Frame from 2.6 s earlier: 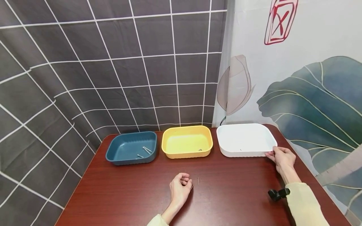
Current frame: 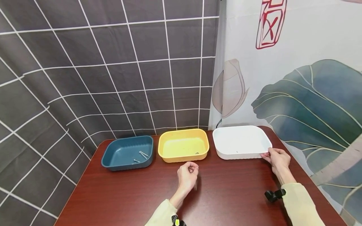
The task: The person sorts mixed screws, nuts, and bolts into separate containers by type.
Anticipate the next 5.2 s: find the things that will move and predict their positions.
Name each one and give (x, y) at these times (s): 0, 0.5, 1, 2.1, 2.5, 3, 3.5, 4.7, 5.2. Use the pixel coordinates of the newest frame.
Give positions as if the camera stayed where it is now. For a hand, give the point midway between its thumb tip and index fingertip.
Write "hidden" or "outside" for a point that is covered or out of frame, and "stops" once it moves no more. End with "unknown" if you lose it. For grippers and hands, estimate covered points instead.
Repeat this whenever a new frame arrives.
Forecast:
small thin metal nail: (192, 169) (204, 156) (216, 146) (227, 142) (227, 142) (226, 144) (229, 151) stops
left hand: (200, 168) (210, 157) (222, 147) (233, 142) (233, 142) (232, 144) (216, 149) (194, 182) (197, 186)

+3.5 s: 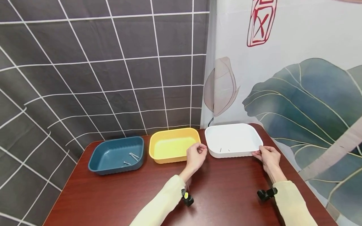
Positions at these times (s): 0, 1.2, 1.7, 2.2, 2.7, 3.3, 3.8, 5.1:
small thin metal nail: (188, 186) (188, 186) (188, 186) (187, 185) (190, 184) (194, 167) (206, 148) (223, 135)
left hand: (208, 149) (186, 182) (190, 187) (192, 186) (191, 188) (196, 170) (209, 150) (224, 137)

